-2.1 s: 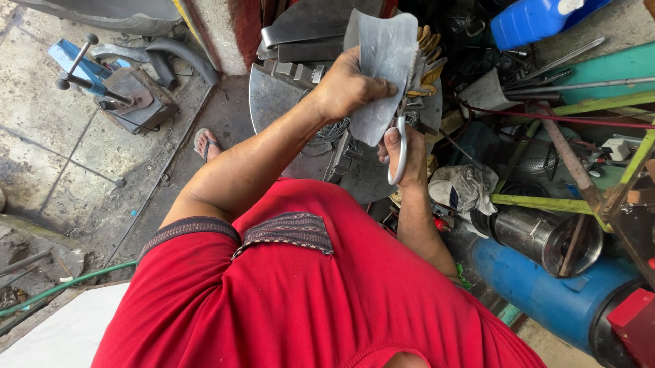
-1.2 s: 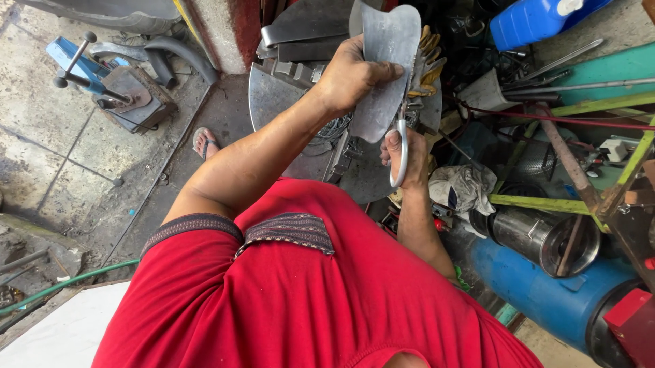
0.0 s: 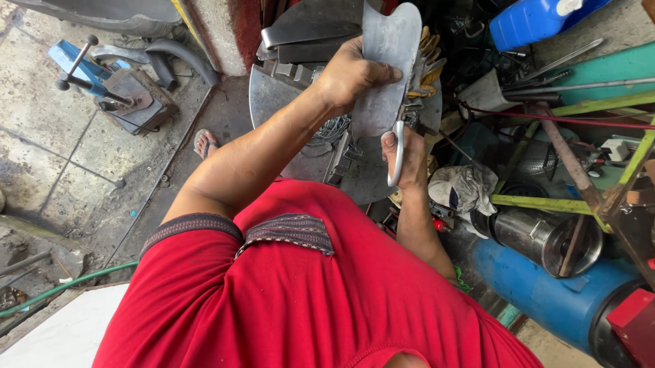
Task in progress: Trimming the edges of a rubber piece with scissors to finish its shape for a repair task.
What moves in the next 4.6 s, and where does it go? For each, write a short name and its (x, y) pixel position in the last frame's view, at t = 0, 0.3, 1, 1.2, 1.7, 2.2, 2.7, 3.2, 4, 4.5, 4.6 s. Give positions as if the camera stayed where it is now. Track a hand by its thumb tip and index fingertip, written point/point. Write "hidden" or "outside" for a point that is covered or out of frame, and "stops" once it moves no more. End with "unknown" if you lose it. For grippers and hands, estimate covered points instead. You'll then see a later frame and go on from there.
curved gray rubber piece: (389, 56) (390, 58) (390, 62) (389, 61) (389, 44) (393, 51) (395, 58) (395, 49) (398, 43) (391, 60) (391, 68)
left hand: (401, 76)/(393, 57) (402, 76)/(394, 56) (403, 82)/(395, 64) (401, 83)/(394, 65) (402, 58)/(394, 51) (408, 68)/(402, 51) (406, 75)/(400, 61) (399, 67)/(396, 63) (412, 54)/(404, 39) (408, 37)/(405, 38) (412, 41)/(405, 45)

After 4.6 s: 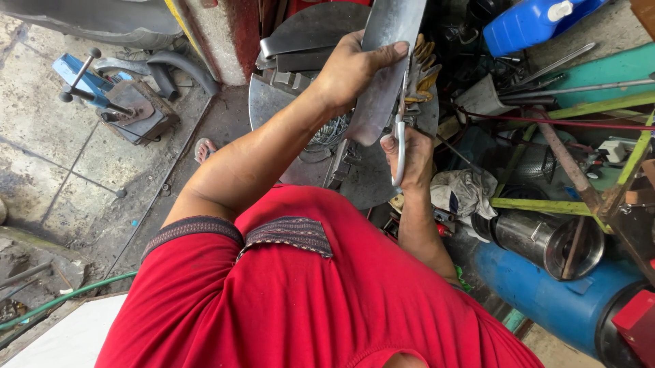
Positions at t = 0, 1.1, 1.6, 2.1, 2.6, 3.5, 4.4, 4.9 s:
curved gray rubber piece: (387, 74) (387, 75) (392, 49) (390, 81) (390, 85) (395, 81) (389, 85) (385, 96)
large scissors with light gray handles: (400, 120) (402, 119) (402, 119) (404, 116) (402, 116) (405, 116) (409, 115) (416, 114)
left hand: (406, 47)/(400, 51) (402, 57)/(396, 46) (407, 53)/(400, 60) (407, 60)/(401, 57) (408, 53)/(402, 58) (411, 56)/(406, 58) (412, 56)/(408, 62) (415, 73)/(406, 76)
right hand: (384, 140)/(394, 151) (390, 135)/(393, 152) (390, 135)/(390, 153) (394, 131)/(390, 149) (393, 132)/(387, 148) (394, 131)/(388, 146) (395, 134)/(393, 140) (408, 135)/(397, 135)

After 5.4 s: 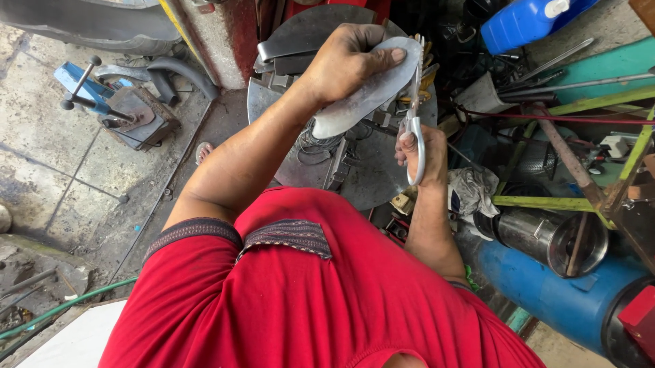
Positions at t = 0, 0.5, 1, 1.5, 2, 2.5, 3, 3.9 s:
curved gray rubber piece: (374, 89) (366, 97) (353, 95) (349, 89) (359, 71) (339, 84) (344, 62) (347, 64)
large scissors with light gray handles: (412, 114) (413, 116) (409, 122) (406, 120) (399, 113) (396, 120) stops
left hand: (403, 53)/(378, 66) (404, 67)/(377, 76) (395, 81)/(383, 82) (389, 77)/(373, 71) (349, 68)/(335, 86) (375, 64)/(389, 91) (383, 61)/(386, 69) (394, 68)/(390, 88)
right hand: (407, 138)/(397, 140) (407, 140)/(397, 141) (406, 144)/(397, 145) (405, 143)/(397, 151) (389, 128)/(391, 150) (384, 135)/(389, 155) (389, 136)/(387, 154) (398, 139)/(383, 147)

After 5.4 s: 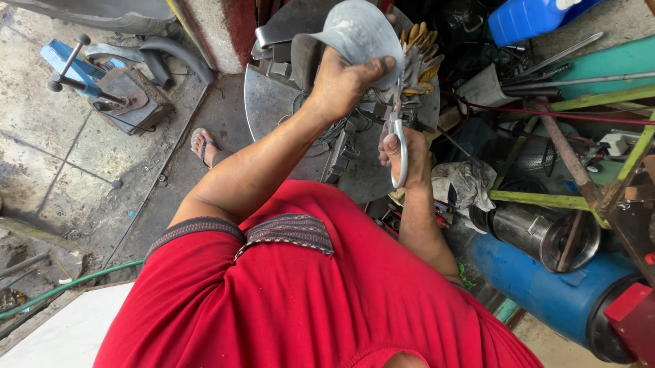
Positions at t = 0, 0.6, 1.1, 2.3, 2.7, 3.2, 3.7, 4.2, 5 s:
curved gray rubber piece: (353, 39) (360, 42) (368, 42) (376, 44) (384, 54) (385, 60) (381, 51) (387, 54) (387, 64)
left hand: (393, 60)/(392, 24) (399, 69)/(404, 27) (396, 57)/(399, 44) (396, 65)/(389, 57) (398, 74)/(393, 60) (401, 85)/(400, 75) (397, 60)/(391, 44) (401, 65)/(396, 52) (400, 81)/(395, 64)

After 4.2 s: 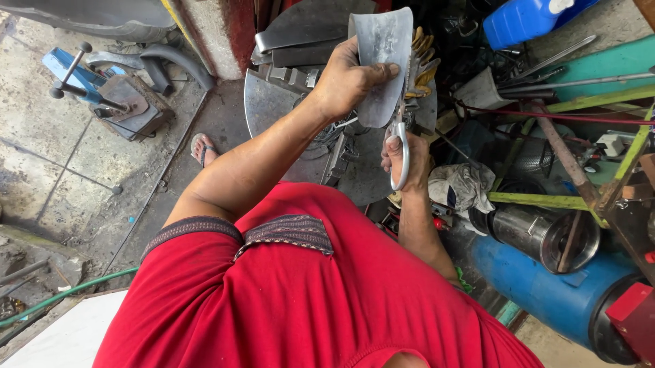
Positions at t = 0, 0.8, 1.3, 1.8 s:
left hand: (398, 68)/(393, 56) (397, 83)/(392, 67) (401, 74)/(391, 62) (399, 84)/(394, 70)

